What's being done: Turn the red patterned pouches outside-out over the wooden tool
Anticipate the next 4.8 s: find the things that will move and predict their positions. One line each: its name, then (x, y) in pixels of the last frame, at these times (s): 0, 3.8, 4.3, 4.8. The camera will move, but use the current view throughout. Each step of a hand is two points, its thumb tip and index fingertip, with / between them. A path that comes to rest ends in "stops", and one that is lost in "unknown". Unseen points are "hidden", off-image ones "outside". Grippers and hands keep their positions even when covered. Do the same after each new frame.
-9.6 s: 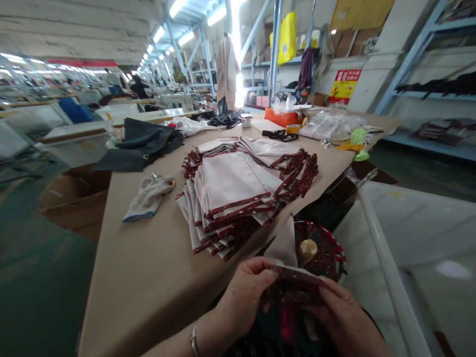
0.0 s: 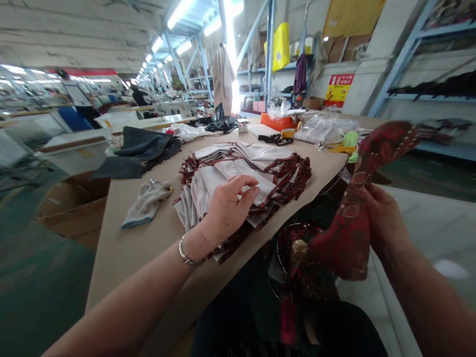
red patterned pouch: (356, 213) (320, 251) (320, 251) hidden
red patterned pouch: hidden (296, 279) (298, 267) (295, 261)
left hand: (257, 192)/(261, 189) (289, 259)/(291, 265) (285, 248)/(285, 252) (263, 255)/(260, 257)

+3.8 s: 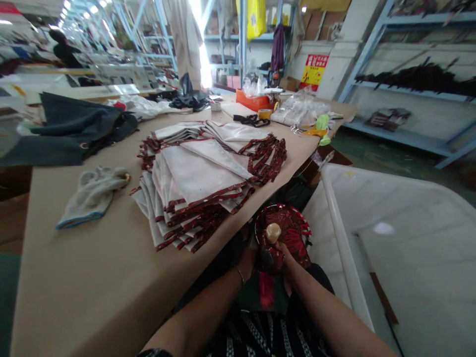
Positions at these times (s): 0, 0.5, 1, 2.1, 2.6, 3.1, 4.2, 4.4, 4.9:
red patterned pouch: (271, 254) (270, 244) (269, 238) (301, 245) stops
red patterned pouch: (216, 157) (216, 157) (216, 157) (216, 149) (221, 170) (284, 160) (340, 237) (331, 249) (307, 269)
left hand: (264, 237)/(266, 242) (259, 228)/(260, 231) (238, 237)/(235, 239) (250, 173)/(250, 177) (259, 152)/(265, 157) (319, 204)/(309, 184) (326, 248)/(322, 254) (323, 240)/(310, 241) (320, 266)/(309, 264)

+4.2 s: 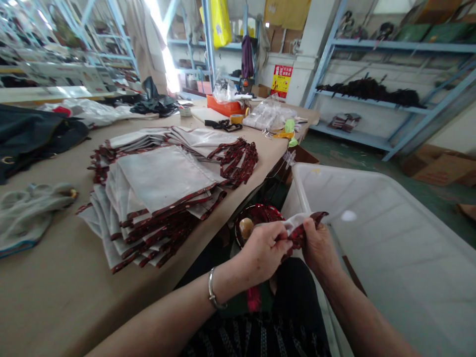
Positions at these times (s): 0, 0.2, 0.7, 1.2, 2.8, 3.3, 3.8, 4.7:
red patterned pouch: (299, 230) (293, 242) (275, 264) (274, 263) (247, 239) (245, 239) (233, 245) (265, 237)
left hand: (288, 242)/(285, 248) (285, 234)/(275, 237) (283, 259)/(274, 260) (266, 262)/(265, 262) (240, 238)/(241, 244) (238, 258)/(238, 228) (222, 244)/(223, 250) (158, 218)/(166, 212)
right hand: (298, 217)/(299, 232) (314, 236)/(323, 254) (282, 242)/(276, 245) (281, 254)/(286, 258) (247, 229)/(243, 233) unknown

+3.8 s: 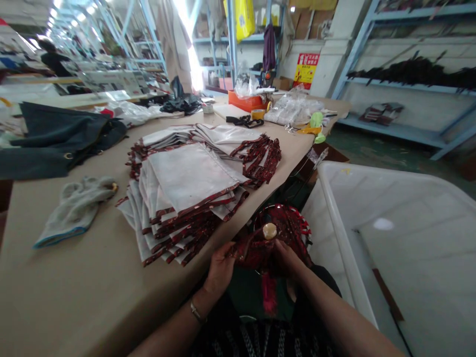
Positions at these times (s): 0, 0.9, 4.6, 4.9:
red patterned pouch: (257, 251) (287, 242) (260, 281) hidden
red patterned pouch: (193, 176) (193, 176) hidden (289, 217)
left hand: (243, 247)/(244, 253) (183, 219)/(190, 212) (209, 234)/(206, 224) (153, 221)/(163, 211)

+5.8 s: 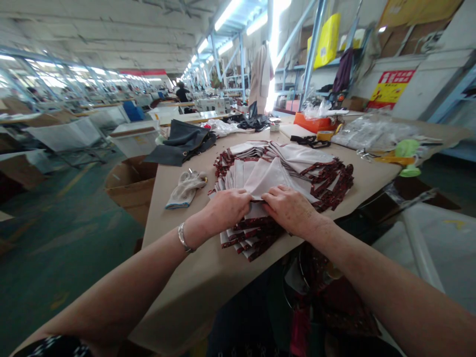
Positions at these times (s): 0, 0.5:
red patterned pouch: (266, 182) (275, 194)
left hand: (247, 204)/(248, 205) (259, 211)/(261, 218)
right hand: (267, 205)/(266, 205) (266, 218)/(276, 217)

